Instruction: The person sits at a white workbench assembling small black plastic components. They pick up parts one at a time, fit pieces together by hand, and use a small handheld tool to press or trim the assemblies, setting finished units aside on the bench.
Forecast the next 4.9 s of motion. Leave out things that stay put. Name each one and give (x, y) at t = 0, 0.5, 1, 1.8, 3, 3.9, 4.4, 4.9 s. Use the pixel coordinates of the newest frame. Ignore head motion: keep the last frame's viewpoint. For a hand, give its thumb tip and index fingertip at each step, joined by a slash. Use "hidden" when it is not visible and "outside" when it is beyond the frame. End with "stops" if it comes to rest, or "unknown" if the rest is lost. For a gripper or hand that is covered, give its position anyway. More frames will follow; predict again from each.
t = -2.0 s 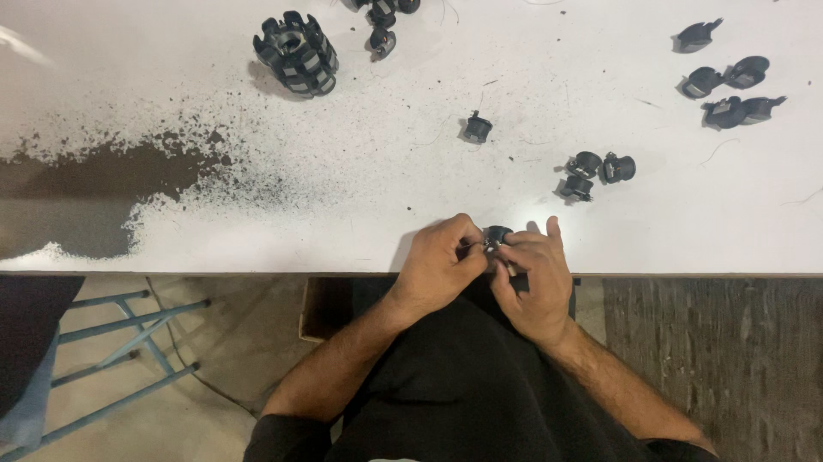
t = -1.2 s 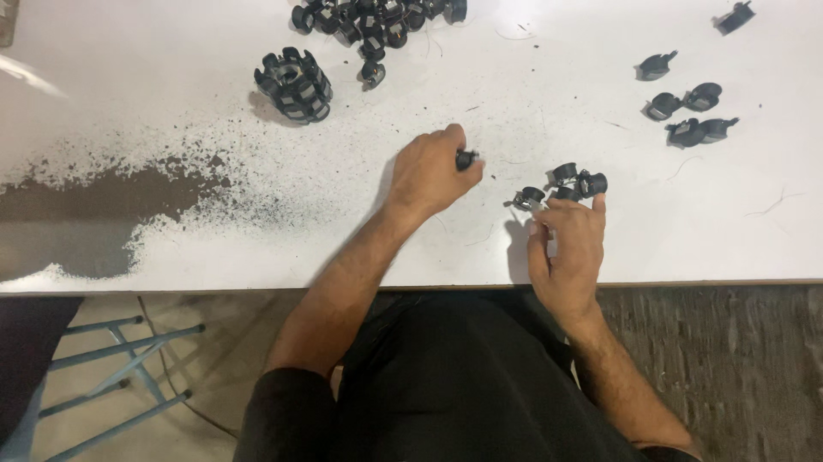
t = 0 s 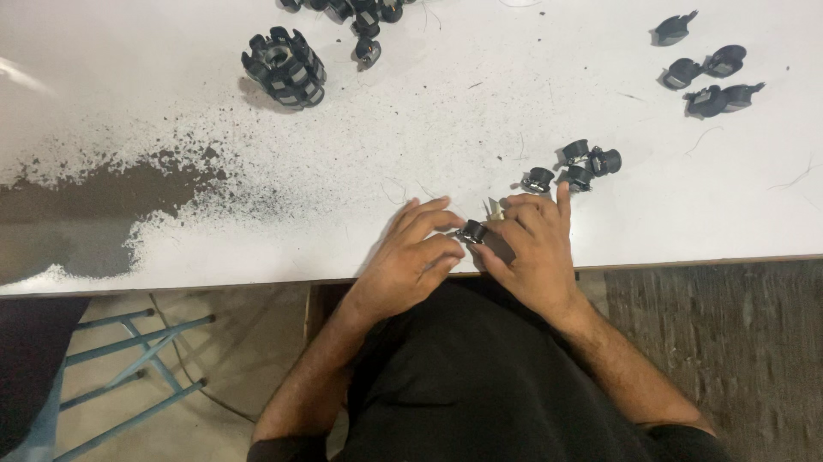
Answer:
small blade with taped handle: (494, 210) (500, 209) (498, 247) (487, 266) (486, 220) (483, 223) (499, 227) (489, 270)
left hand: (455, 264)/(456, 257) (474, 254)/(462, 235) (462, 247)/(462, 240) (458, 245)/(456, 238) (449, 244)/(448, 246) (446, 251)/(444, 244) (452, 252)/(448, 244) (455, 254)/(454, 247)
right hand: (480, 249)/(488, 228) (479, 247)/(496, 224) (494, 261)/(497, 246) (478, 265)/(483, 256) (465, 254)/(479, 233) (461, 259)/(476, 243) (486, 254)/(487, 241) (484, 273)/(492, 265)

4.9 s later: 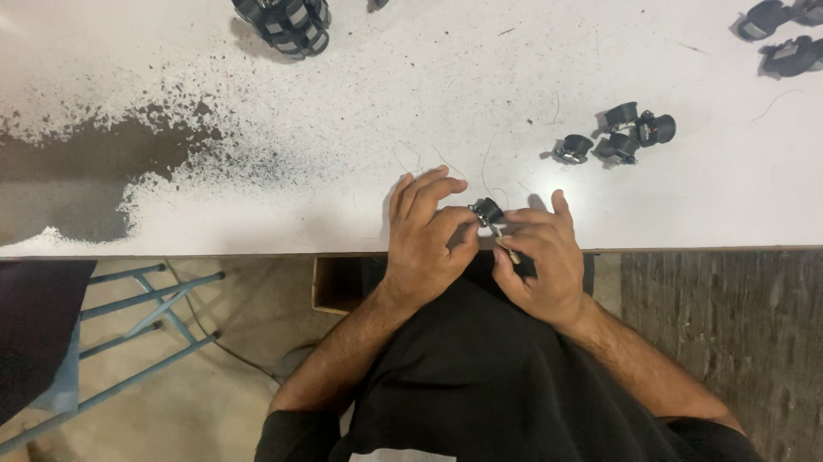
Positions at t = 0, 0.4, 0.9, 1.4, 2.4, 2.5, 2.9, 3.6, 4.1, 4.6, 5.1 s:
small blade with taped handle: (505, 245) (501, 247) (498, 245) (496, 242) (498, 194) (500, 195) (496, 198) (501, 197) (503, 242) (593, 189) (692, 15)
small black coil bobbin: (486, 212) (485, 210) (485, 210) (485, 209) (481, 216) (484, 216) (484, 219) (480, 220) (492, 219) (564, 170) hidden
left hand: (470, 227)/(469, 220) (474, 225)/(469, 218) (474, 227)/(471, 219) (475, 225)/(470, 217) (462, 222)/(458, 217) (458, 226)/(455, 221) (475, 230)/(468, 223) (461, 222)/(452, 225) (475, 230)/(467, 229) (477, 219)/(472, 219) (313, 223)/(316, 223)
right hand: (500, 248)/(509, 241) (496, 249)/(504, 246) (492, 246)/(500, 245) (491, 242)/(495, 242) (482, 235)/(495, 209) (484, 233)/(497, 210) (482, 235)/(494, 214) (487, 239)/(498, 213) (496, 245)/(502, 235) (588, 191)/(601, 180) (697, 23)/(700, 5)

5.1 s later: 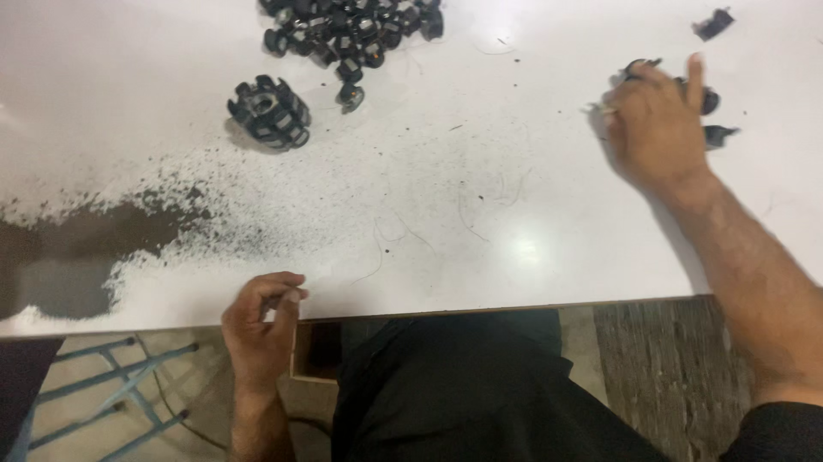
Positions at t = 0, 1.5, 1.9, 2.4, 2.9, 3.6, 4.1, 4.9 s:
small blade with taped handle: (603, 109) (536, 225) (519, 231) (516, 256) (513, 284) (538, 253) (476, 231) (464, 241)
round black stator with metal hub: (262, 103) (406, 239) (431, 270) (372, 290) (421, 266) (433, 265) stops
left hand: (293, 290)/(295, 290) (425, 270)/(398, 181) (449, 299)/(428, 224) (400, 325)/(317, 239) (454, 286)/(413, 226) (434, 252)/(430, 231) (300, 300)/(282, 293) (425, 261)/(424, 250)
right hand: (608, 115)/(607, 102) (539, 234)/(551, 220) (523, 246)/(516, 243) (410, 355)/(386, 282) (537, 284)/(522, 305) (549, 306)/(537, 268) (463, 275)/(473, 249) (451, 286)/(462, 256)

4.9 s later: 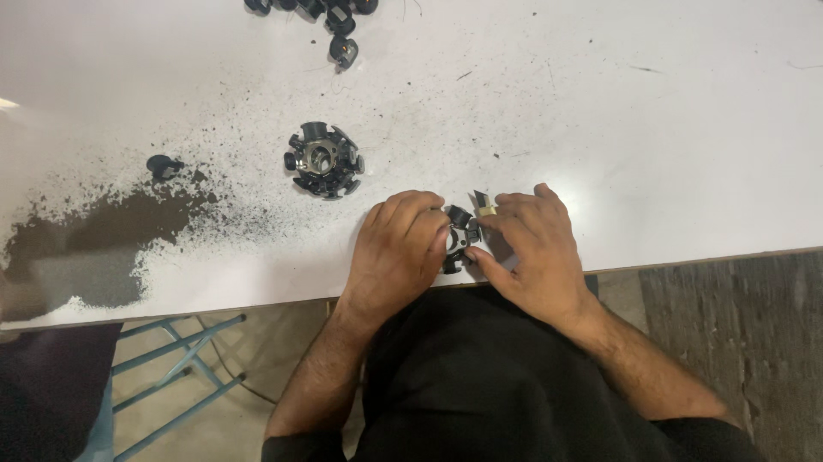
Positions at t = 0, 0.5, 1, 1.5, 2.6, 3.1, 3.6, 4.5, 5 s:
small blade with taped handle: (485, 205) (482, 207) (484, 203) (475, 195) (471, 196) (469, 198) (469, 198) (468, 197) (474, 240)
left hand: (442, 230)/(440, 219) (438, 229)/(435, 224) (450, 205)/(451, 198) (453, 207)/(456, 199) (439, 228)/(439, 220) (440, 252)/(438, 245) (426, 246)/(421, 241) (440, 236)/(443, 228) (437, 220)/(436, 210)
right hand: (472, 254)/(484, 221) (470, 257)/(481, 225) (468, 251)/(480, 218) (479, 220)/(484, 212) (463, 239)/(476, 210) (461, 239)/(475, 211) (458, 241)/(474, 213) (461, 239)/(473, 211) (471, 250)/(480, 235)

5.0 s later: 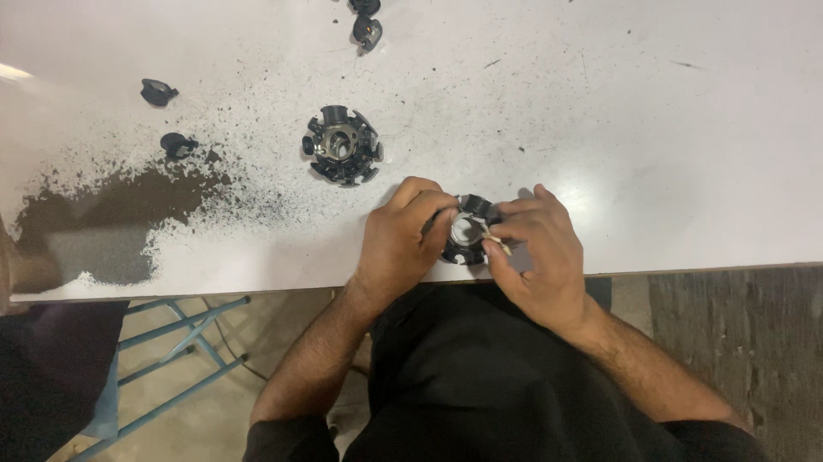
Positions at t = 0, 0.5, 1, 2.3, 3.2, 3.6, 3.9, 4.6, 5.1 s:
small blade with taped handle: (490, 235) (490, 231) (491, 229) (621, 152) (504, 249) (508, 244) stops
round black stator with metal hub: (468, 230) (474, 232) (472, 231) (596, 159) (611, 158) stops
round black stator with metal hub: (339, 141) (339, 141) (339, 141) (339, 141) (465, 238) (468, 242) (470, 237) stops
left hand: (453, 213)/(452, 203) (457, 220)/(456, 212) (446, 225)/(446, 217) (358, 158)/(247, 112) (476, 246)/(463, 229) (476, 240)/(467, 230) (472, 230)/(467, 218) stops
right hand: (485, 245)/(497, 231) (487, 239)/(493, 227) (486, 235)/(490, 224) (615, 160)/(627, 154) (500, 257)/(512, 240) (500, 248)/(504, 233) (497, 244)/(504, 233) stops

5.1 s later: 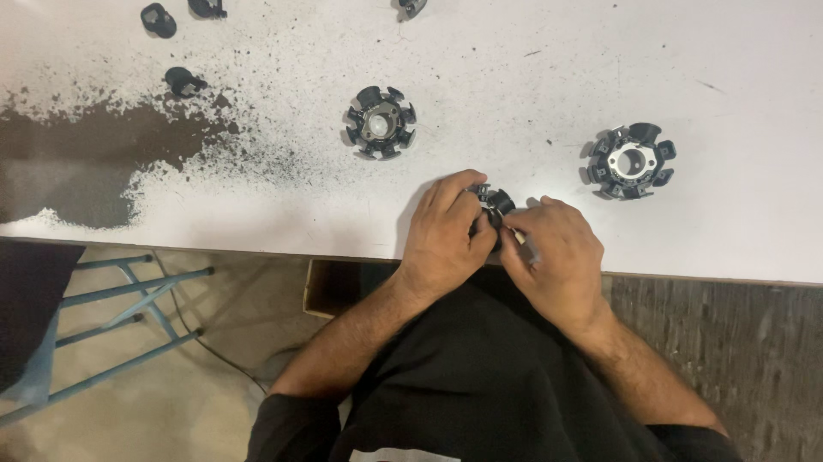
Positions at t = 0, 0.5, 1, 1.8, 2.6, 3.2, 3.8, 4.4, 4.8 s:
small blade with taped handle: (514, 232) (553, 228) (532, 212) (501, 234) (500, 232) (601, 311) (769, 265) (615, 249) (530, 218)
round black stator with metal hub: (482, 219) (479, 219) (473, 219) (484, 229) (488, 230) (499, 226) (654, 153) (662, 153) (662, 153)
round black stator with metal hub: (378, 123) (378, 123) (378, 123) (378, 123) (378, 123) (378, 123) (378, 123) (451, 190) (486, 228)
left hand: (481, 219)/(475, 212) (470, 213)/(479, 176) (464, 210)/(464, 199) (467, 217)/(470, 203) (468, 231)/(469, 219) (459, 303)/(446, 255) (648, 211)/(689, 113) (463, 224)/(462, 128) (503, 257)/(476, 219)
right hand: (503, 231)/(511, 222) (545, 229)/(560, 217) (529, 219)/(543, 206) (499, 240)/(505, 231) (498, 240)/(501, 230) (601, 325)/(601, 312) (783, 289)/(793, 286) (617, 257)/(625, 241) (530, 224)/(543, 214)

